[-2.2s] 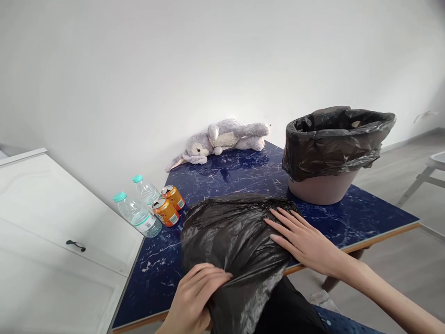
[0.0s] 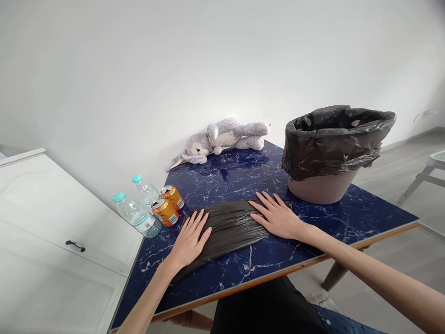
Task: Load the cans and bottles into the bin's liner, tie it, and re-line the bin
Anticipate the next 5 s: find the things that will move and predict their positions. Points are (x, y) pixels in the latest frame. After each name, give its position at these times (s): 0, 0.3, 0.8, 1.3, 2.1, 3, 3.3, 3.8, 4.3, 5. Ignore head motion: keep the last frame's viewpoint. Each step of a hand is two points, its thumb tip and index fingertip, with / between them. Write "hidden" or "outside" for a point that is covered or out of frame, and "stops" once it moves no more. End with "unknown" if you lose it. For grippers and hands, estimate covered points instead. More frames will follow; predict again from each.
spare black trash bag: (229, 229) (228, 230) (224, 230) (224, 232) (243, 222) (270, 217) (278, 210) (270, 215) (267, 238) (269, 233)
left hand: (209, 231)/(209, 213) (202, 239)/(202, 218) (187, 258)/(172, 258) (180, 252)/(174, 261) (202, 259)/(198, 240) (261, 240)/(259, 211) (261, 238)/(259, 209) (263, 239)/(256, 215) (250, 274)/(249, 239) (248, 283)/(245, 242)

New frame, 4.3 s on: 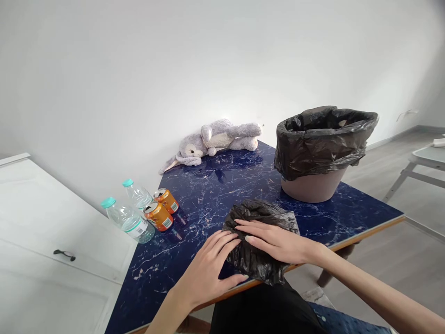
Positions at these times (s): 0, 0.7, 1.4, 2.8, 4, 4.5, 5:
spare black trash bag: (261, 239) (263, 234) (267, 234) (255, 209) (259, 171) (262, 168) (264, 170)
left hand: (244, 277)/(243, 241) (243, 287)/(239, 245) (237, 240)/(228, 213) (219, 245)/(216, 232) (219, 247)/(220, 238) stops
right hand: (248, 244)/(234, 227) (277, 262)/(257, 254) (258, 260)/(242, 231) (242, 218)/(238, 205) (244, 183)/(251, 177) (246, 179)/(249, 170) (245, 182)/(253, 177)

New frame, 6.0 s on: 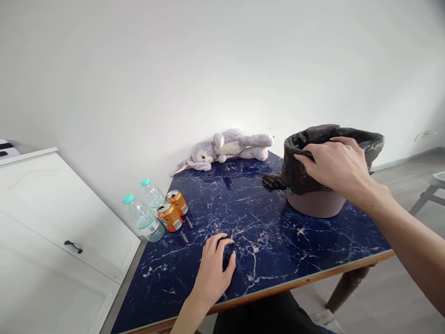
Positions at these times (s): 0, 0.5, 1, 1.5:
mauve plastic waste bin: (323, 181) (243, 196) (238, 195) (237, 196)
black bin liner: (327, 161) (239, 182) (236, 182) (233, 184)
right hand: (294, 153)/(303, 158) (230, 183)/(229, 183) (267, 153)/(257, 143) (267, 136)/(244, 145)

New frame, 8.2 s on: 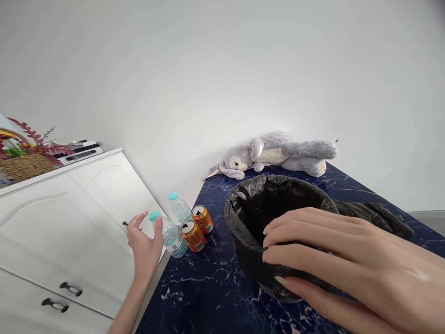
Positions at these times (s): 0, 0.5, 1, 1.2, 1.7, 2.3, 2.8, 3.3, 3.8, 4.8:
clear bottle with teal cap: (170, 237) (157, 233) (207, 225) (270, 214) (264, 249) stops
clear bottle with teal cap: (181, 211) (181, 211) (181, 211) (181, 211) (181, 211) (181, 212) (182, 209) (189, 180) (308, 248) (308, 248)
left hand: (161, 219)/(143, 214) (146, 216)/(130, 212) unknown

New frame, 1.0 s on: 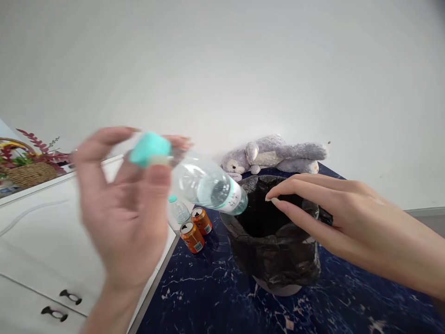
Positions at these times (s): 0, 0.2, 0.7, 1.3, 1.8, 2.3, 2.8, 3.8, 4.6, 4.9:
clear bottle with teal cap: (202, 217) (246, 201) (247, 233) stops
clear bottle with teal cap: (179, 212) (179, 212) (179, 212) (181, 213) (182, 211) (183, 174) (292, 231) stops
orange soda can: (202, 221) (202, 221) (202, 221) (202, 221) (202, 221) (202, 221) (204, 221) (206, 221) (235, 186) (252, 214)
right hand: (281, 206)/(269, 202) (282, 203)/(271, 202) (274, 213)/(265, 213) (271, 218)/(262, 218) (272, 222)/(261, 223) (286, 188)/(272, 178) (295, 186)/(275, 172) (260, 202)/(250, 207) (295, 170)/(272, 176) (297, 168)/(277, 175)

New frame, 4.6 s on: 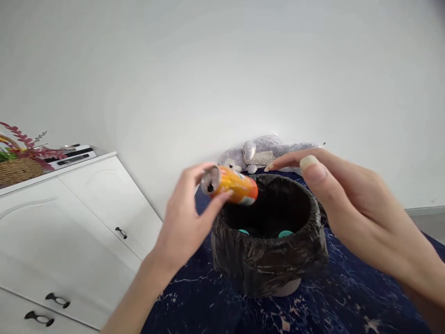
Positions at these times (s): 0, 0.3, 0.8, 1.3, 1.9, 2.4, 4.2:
black bin liner: (268, 237) (268, 237) (268, 237) (268, 237) (268, 237) (268, 237) (264, 209)
orange soda can: (231, 186) (243, 210) stops
orange soda can: (187, 239) (187, 239) (189, 235) (227, 180) (254, 183) (263, 194) (265, 212)
left hand: (226, 193)/(212, 163) (203, 196)/(195, 183) (192, 229)/(184, 217) (226, 187)/(207, 161) (273, 196)/(262, 162) (265, 209)/(261, 165) (230, 172)/(228, 173)
right hand: (296, 167)/(270, 174) (299, 164)/(276, 173) (283, 176)/(268, 177) (278, 181)/(266, 178) (265, 186)/(253, 167) (251, 201)/(244, 181) unknown

